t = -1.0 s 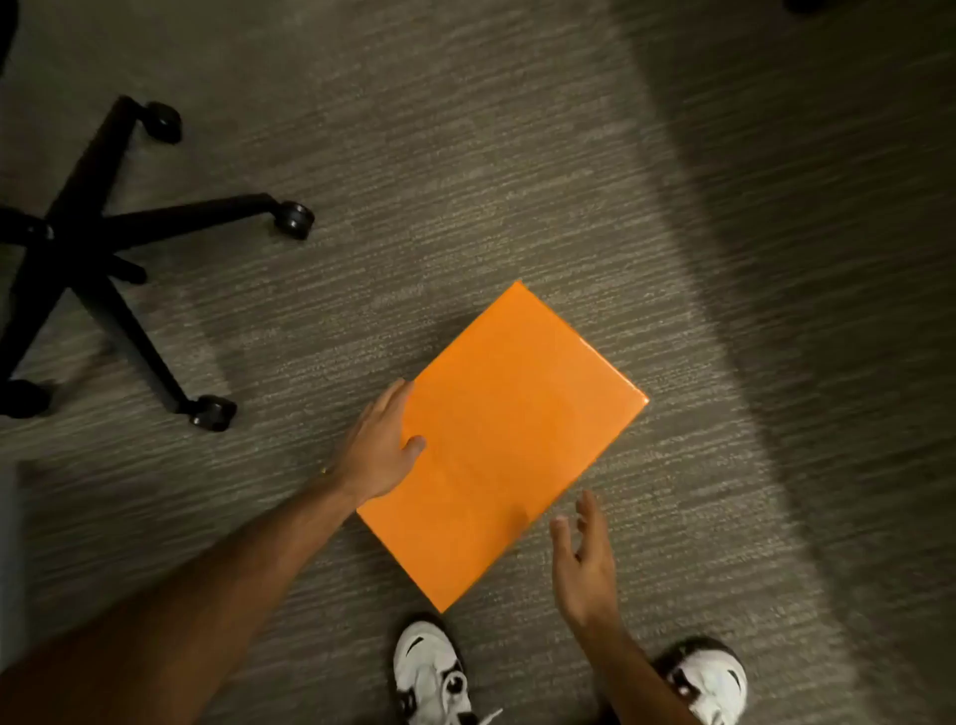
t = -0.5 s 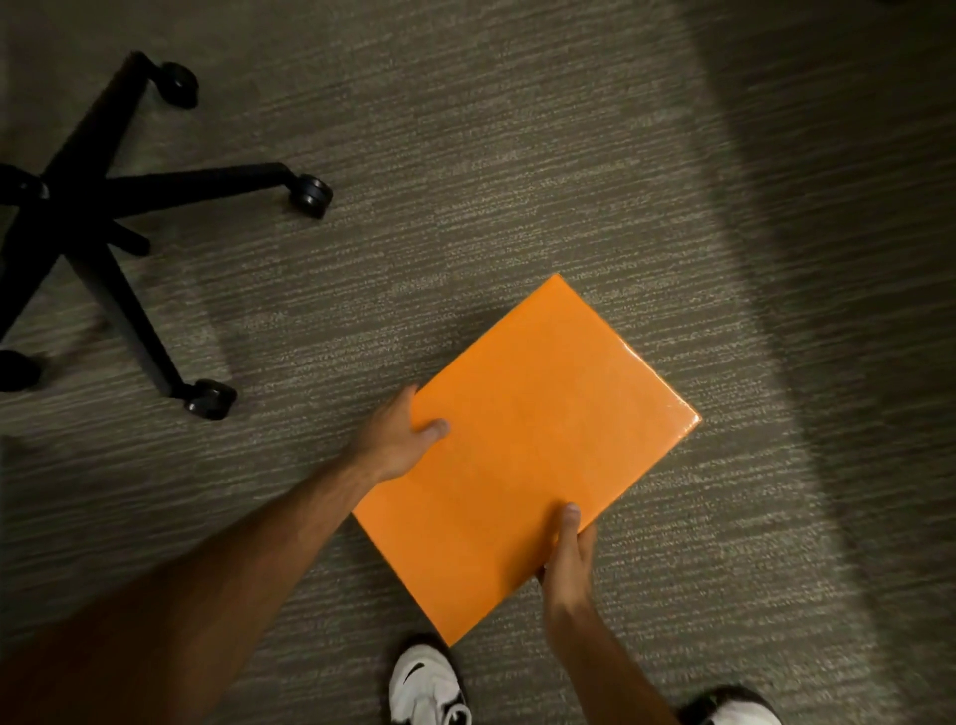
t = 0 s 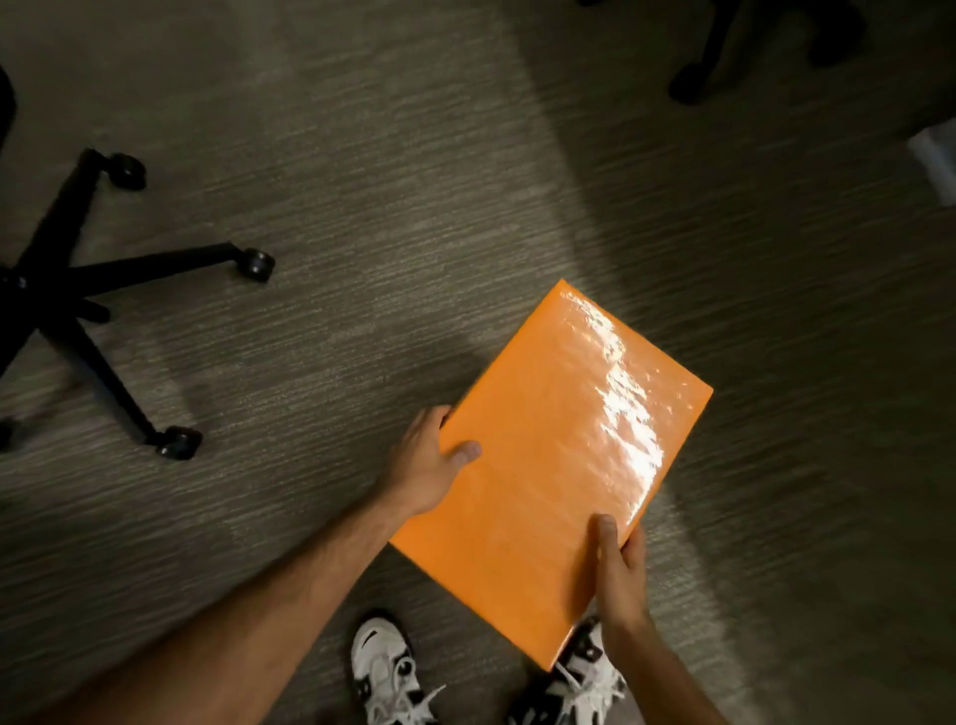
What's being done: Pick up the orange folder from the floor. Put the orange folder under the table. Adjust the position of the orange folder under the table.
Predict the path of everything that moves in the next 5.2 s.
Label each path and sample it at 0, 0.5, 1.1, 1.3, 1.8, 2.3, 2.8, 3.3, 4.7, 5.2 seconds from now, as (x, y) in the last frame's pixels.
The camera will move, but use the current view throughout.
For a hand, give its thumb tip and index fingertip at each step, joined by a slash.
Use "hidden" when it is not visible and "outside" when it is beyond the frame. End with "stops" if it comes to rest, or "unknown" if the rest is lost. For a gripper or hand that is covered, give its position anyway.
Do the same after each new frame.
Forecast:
orange box-shaped folder: (551, 466) outside outside outside outside outside outside outside hidden hidden
left hand: (478, 437)/(449, 407) outside/(910, 247) outside outside outside outside outside outside unknown
right hand: (604, 519)/(615, 505) outside outside outside outside outside outside outside unknown

